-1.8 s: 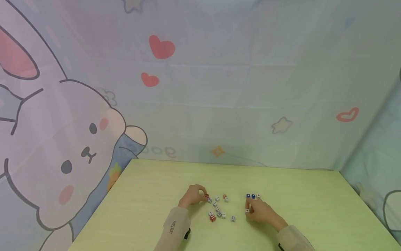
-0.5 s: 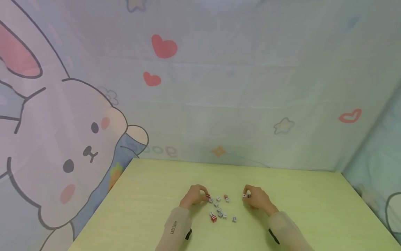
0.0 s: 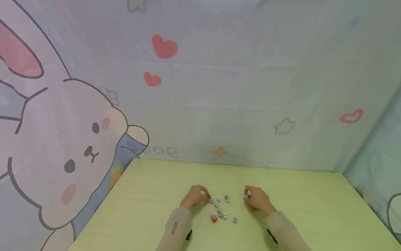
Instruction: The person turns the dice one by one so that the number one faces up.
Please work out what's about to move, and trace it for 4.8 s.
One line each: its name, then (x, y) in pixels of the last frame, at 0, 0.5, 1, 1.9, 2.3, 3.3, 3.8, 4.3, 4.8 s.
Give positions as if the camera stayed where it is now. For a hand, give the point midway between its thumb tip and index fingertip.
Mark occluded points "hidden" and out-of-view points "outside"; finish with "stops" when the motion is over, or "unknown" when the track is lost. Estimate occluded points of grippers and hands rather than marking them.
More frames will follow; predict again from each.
small white die: (235, 220) (235, 220) (235, 220) (235, 220) (236, 215) (238, 211) stops
right hand: (240, 193) (241, 188) (239, 187) (235, 206) stops

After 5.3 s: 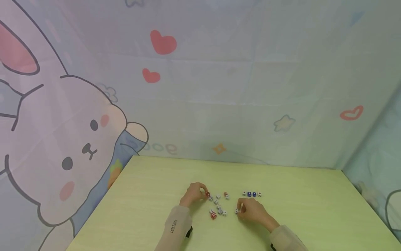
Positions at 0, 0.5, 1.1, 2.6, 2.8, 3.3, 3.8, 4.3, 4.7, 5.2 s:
small white die: (237, 211) (238, 211) (239, 211) (239, 209) (239, 210) (242, 209) (242, 194) (240, 192) stops
right hand: (234, 207) (234, 207) (235, 207) (235, 204) (235, 205) (238, 205) (237, 192) (235, 188) (235, 186) (234, 184)

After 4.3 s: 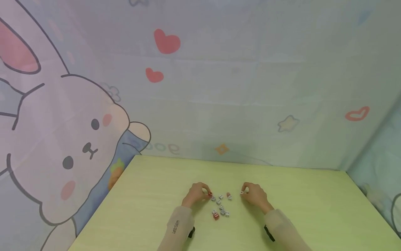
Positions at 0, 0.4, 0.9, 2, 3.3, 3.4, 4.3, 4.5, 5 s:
right hand: (237, 189) (238, 187) (237, 185) (228, 191) (227, 194) (227, 194) (229, 197) stops

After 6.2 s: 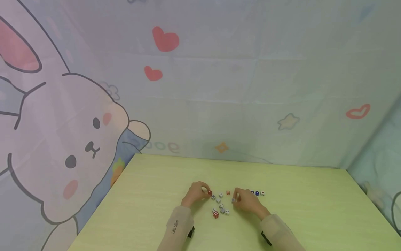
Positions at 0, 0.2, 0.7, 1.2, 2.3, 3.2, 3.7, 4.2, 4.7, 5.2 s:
small white die: (234, 200) (233, 200) (231, 199) (232, 198) (242, 199) (268, 192) stops
right hand: (230, 197) (229, 196) (229, 195) (229, 195) (238, 196) (262, 190) stops

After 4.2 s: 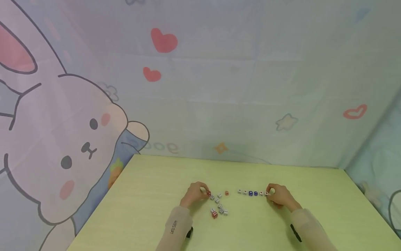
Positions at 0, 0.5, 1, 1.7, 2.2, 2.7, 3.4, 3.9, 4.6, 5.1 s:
red die: (209, 193) (209, 194) (208, 195) (208, 196) (211, 189) (232, 188) (235, 189) stops
left hand: (207, 190) (208, 190) (207, 191) (207, 192) (211, 187) (231, 185) (233, 187) (231, 188) (225, 187) (225, 189)

